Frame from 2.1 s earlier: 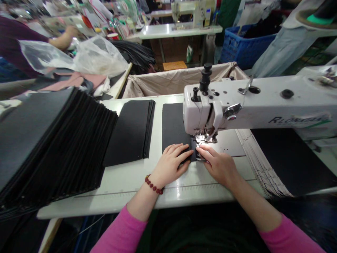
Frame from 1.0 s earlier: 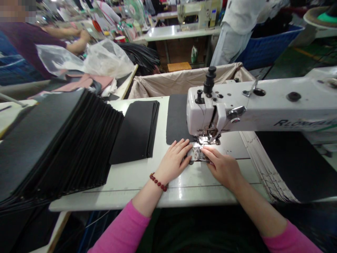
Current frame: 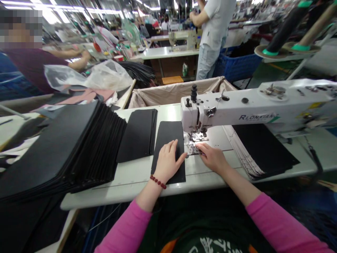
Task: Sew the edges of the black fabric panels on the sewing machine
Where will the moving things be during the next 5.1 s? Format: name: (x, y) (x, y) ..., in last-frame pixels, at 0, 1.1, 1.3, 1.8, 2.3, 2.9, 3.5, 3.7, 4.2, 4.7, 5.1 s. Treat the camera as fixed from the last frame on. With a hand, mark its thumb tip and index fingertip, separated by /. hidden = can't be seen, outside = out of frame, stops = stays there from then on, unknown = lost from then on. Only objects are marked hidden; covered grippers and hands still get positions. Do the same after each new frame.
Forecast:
black fabric panel with grey backing: (170, 144) (174, 173) (176, 172) (175, 172) (173, 172) (179, 201) (194, 194) (193, 178) (184, 173) (187, 185) (197, 209)
small metal thread snips: (200, 153) (233, 185) (220, 187) (217, 184) (214, 183) (238, 170) (247, 170) (252, 168) (240, 189) (234, 185) (225, 172)
left hand: (186, 154)/(179, 143) (211, 183)/(211, 185) (210, 183)/(212, 184) (210, 184)/(212, 186) (154, 197)/(160, 179) (131, 185)/(133, 178) (154, 177)/(154, 170) (150, 172)/(151, 168) (163, 205)/(169, 191) (147, 208)/(157, 202) (179, 195)/(185, 194)
right hand: (202, 154)/(196, 145) (226, 184)/(225, 181) (223, 190)/(223, 191) (219, 186)/(220, 191) (216, 184)/(206, 173) (228, 171)/(226, 173) (235, 168)/(232, 167) (242, 164)/(237, 160) (235, 188)/(227, 179) (224, 184)/(217, 181) (216, 174)/(216, 172)

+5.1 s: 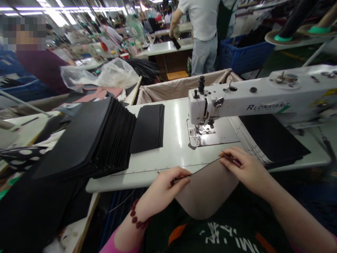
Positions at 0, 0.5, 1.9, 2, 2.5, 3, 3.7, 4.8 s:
black fabric panel with grey backing: (205, 188) (194, 211) (147, 124) stops
black fabric panel with grey backing: (272, 137) (272, 137) (273, 138) (273, 138) (209, 181) (193, 179) (194, 173) (192, 171)
small metal thread snips: (231, 159) (217, 179) (289, 170) (293, 169) (200, 214) (206, 143) stops
left hand: (189, 178)/(194, 178) (200, 180)/(202, 180) (163, 133)/(157, 126) (167, 135)/(162, 127) (219, 178)/(224, 161) (195, 154)/(196, 142) (198, 150)/(199, 138) (198, 150)/(198, 138)
right hand: (223, 160)/(222, 159) (209, 180)/(206, 178) unknown

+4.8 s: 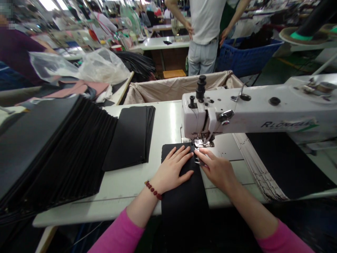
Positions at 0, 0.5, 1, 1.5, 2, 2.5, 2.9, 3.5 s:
black fabric panel with grey backing: (184, 197) (184, 196) (183, 196) (183, 196) (182, 187) (182, 168) (180, 151) (175, 138)

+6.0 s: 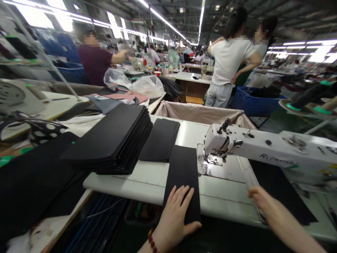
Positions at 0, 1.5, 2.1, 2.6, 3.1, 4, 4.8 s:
black fabric panel with grey backing: (183, 180) (171, 217) (211, 236) (201, 241) (203, 243) (200, 239) (201, 241)
small metal thread snips: hidden (218, 187) (229, 198) (217, 213) (223, 215) (216, 210) (214, 209)

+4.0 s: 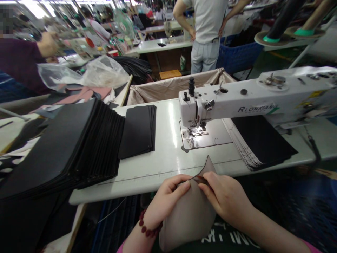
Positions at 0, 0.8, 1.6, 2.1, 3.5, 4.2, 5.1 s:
small metal thread snips: (202, 180) (199, 180) (219, 167) (204, 180) (205, 179) (204, 179) (200, 179)
right hand: (202, 185)/(204, 185) (202, 184)/(205, 189) (211, 171)/(220, 175) (203, 185)/(206, 186) (205, 184)/(208, 188) (204, 184)/(207, 187) (201, 183)/(206, 189)

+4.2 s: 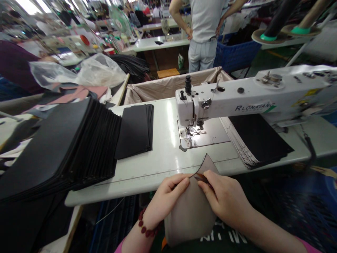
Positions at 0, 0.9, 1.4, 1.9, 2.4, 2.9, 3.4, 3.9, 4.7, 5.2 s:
black fabric panel with grey backing: (191, 209) (189, 212) (190, 210) (192, 200) (194, 197) (196, 193) (188, 215) (191, 215) (191, 215) (193, 211)
small metal thread snips: (202, 178) (197, 178) (202, 177) (200, 177) (202, 177) (204, 177) (207, 183) (206, 184) (203, 184) (208, 181)

